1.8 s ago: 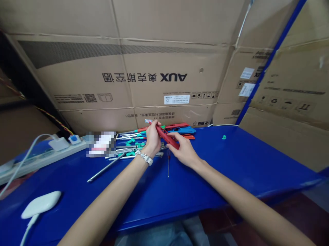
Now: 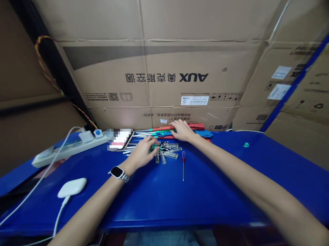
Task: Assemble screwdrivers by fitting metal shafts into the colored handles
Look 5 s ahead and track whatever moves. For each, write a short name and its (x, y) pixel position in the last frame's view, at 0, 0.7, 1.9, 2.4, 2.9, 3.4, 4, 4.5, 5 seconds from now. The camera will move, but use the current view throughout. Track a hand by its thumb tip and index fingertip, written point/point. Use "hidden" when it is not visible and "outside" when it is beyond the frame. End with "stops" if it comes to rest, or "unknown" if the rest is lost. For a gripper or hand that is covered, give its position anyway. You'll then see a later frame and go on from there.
orange lighter handle: (168, 128) (164, 129) (173, 177) (174, 177) (174, 177) (174, 177) (178, 171) (173, 170) (170, 160)
small green plastic collar: hidden hidden (160, 151) (159, 147) (149, 128) (138, 130) hidden hidden hidden
metal lighter shaft: hidden hidden (148, 134) (152, 132) (154, 138) (149, 143) (161, 133) (158, 133) (153, 124)
left hand: (159, 147)/(160, 147) (149, 139)/(148, 141) (155, 141)/(161, 143) (158, 143)/(159, 146) (148, 121)/(155, 126) (139, 125)/(136, 135) (141, 131)/(145, 136) (150, 136)/(152, 137) (164, 143)/(163, 142)
right hand: (172, 131)/(170, 127) (170, 132)/(169, 129) (156, 149)/(157, 155) (159, 143)/(156, 155) (159, 145)/(159, 153) (154, 150)/(153, 158) (168, 144)/(163, 148) (168, 149)/(161, 146) (164, 156)/(160, 137)

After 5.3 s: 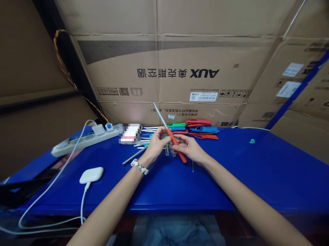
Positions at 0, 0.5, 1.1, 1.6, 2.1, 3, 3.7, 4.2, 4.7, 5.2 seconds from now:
orange lighter handle: (177, 146) (176, 147) (177, 147) (174, 147) (175, 144) (173, 160) (173, 159) stops
small screwdriver with clear and red handle: (193, 165) (193, 165) (193, 165) (193, 165) (193, 165) hidden (189, 150) (183, 141) stops
metal lighter shaft: (160, 115) (158, 115) (161, 117) (159, 116) (154, 115) (132, 163) (129, 167) (127, 167) (127, 168) (123, 173)
left hand: (173, 138)/(169, 132) (168, 132)/(169, 132) (175, 144)/(173, 134) (174, 140)/(173, 133) (174, 135)/(173, 133) (173, 166)/(171, 161) (183, 161)/(176, 158) (181, 160)/(176, 157) (181, 160)/(177, 157) (181, 162)/(179, 156)
right hand: (171, 148)/(170, 136) (170, 149)/(169, 137) (170, 149)/(170, 137) (172, 147)/(168, 135) (172, 151)/(172, 135) (177, 161)/(173, 155) (185, 144)/(189, 149) (180, 141)/(181, 139) (176, 142)/(186, 142) (178, 144)/(182, 145)

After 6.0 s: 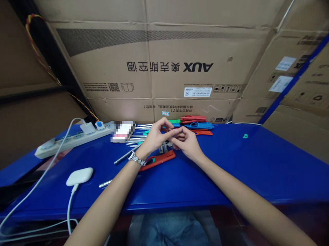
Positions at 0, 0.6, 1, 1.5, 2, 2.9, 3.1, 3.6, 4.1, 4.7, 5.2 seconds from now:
small screwdriver with clear and red handle: (173, 133) (172, 137) (174, 137) (173, 138) (174, 135) (175, 133) (174, 133) (177, 162) (185, 206) (193, 162) (184, 150)
left hand: (178, 132)/(173, 130) (176, 132)/(175, 134) (174, 130)/(178, 130) (178, 133)/(177, 133) (175, 131)/(179, 132) (179, 132)/(172, 131) (176, 130)/(178, 128) (176, 135)/(181, 134) (172, 138)/(175, 139) (174, 139)/(176, 141) (176, 143)/(182, 140)
right hand: (168, 139)/(175, 137) (168, 141)/(170, 138) (172, 141)/(178, 148) (170, 142)/(176, 143) (171, 140)/(169, 144) (170, 138)/(174, 135) (171, 138)/(170, 137) (174, 138)/(171, 137) (173, 175)/(178, 169) (181, 147)/(191, 153) (179, 143)/(183, 148)

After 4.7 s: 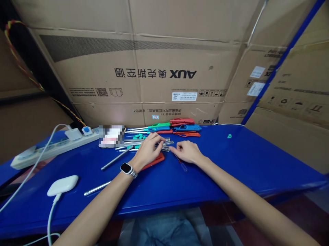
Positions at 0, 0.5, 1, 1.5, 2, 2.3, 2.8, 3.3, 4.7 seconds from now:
small screwdriver with clear and red handle: (181, 163) (172, 151) (163, 132) (160, 137) stops
left hand: (163, 142)/(165, 143) (164, 145)/(170, 143) (162, 143)/(163, 146) (158, 138)/(160, 139) (158, 139)/(161, 138) (157, 134)/(162, 130) (167, 133)/(159, 133) (164, 134)/(160, 133) (162, 132)/(159, 132)
right hand: (170, 149)/(179, 155) (167, 146)/(171, 150) (156, 130)/(159, 129) (156, 137)/(155, 136) (156, 138)/(155, 136) (156, 140)/(158, 139) (157, 140)/(162, 140) (155, 141)/(160, 140) (156, 142)/(156, 139)

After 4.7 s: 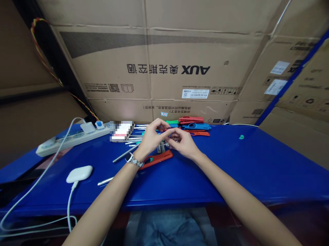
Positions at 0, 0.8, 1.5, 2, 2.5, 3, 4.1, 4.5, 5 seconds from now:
orange lighter handle: (157, 159) (157, 159) (155, 158) (157, 157) (155, 159) (162, 144) (164, 129) stops
small screwdriver with clear and red handle: (171, 136) (187, 152) (183, 159) stops
metal lighter shaft: (106, 181) (106, 181) (103, 181) (126, 167) (128, 168) (142, 145) (121, 149) stops
orange handle half shell: hidden hidden hidden hidden hidden hidden (165, 136) (162, 134) (141, 146)
left hand: (173, 129)/(170, 129) (169, 153)/(169, 154) (166, 149)/(168, 149) (154, 146)/(155, 147) (154, 142)/(154, 144) (141, 119)/(140, 124) (157, 127)/(155, 131) (147, 124)/(147, 129) (146, 119)/(148, 123)
right hand: (166, 139)/(166, 136) (181, 148)/(184, 147) (168, 155)/(167, 149) (170, 158)/(171, 152) (162, 165)/(161, 151) (164, 148)/(168, 146) (166, 129)/(168, 134) (163, 128)/(166, 133) (165, 127)/(165, 131)

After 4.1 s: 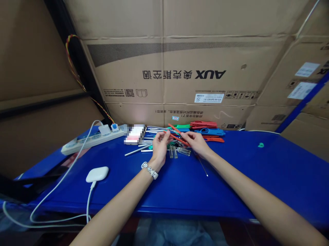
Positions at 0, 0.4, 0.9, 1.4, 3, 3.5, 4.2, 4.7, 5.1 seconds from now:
orange lighter handle: (179, 133) (176, 132) (177, 131) (183, 126) (185, 122) (195, 130) (201, 122) (202, 121) (204, 121)
orange handle half shell: (178, 140) (175, 138) (155, 150) (149, 145) (182, 124) (193, 131) (200, 125) (201, 124) hidden
left hand: (171, 131)/(168, 135) (160, 127)/(160, 133) (160, 123)/(161, 127) (176, 141)/(175, 142) (171, 127)/(172, 125) (184, 128)/(186, 121) (193, 124)/(195, 120) (193, 125)/(195, 118) (172, 137)/(173, 138)
right hand: (180, 133)/(180, 139) (176, 132)/(178, 137) (178, 131)/(177, 135) (184, 128)/(182, 133) (189, 127)/(185, 122) (201, 133)/(197, 128) (209, 121)/(204, 117) (211, 125)/(207, 119) (183, 133)/(180, 130)

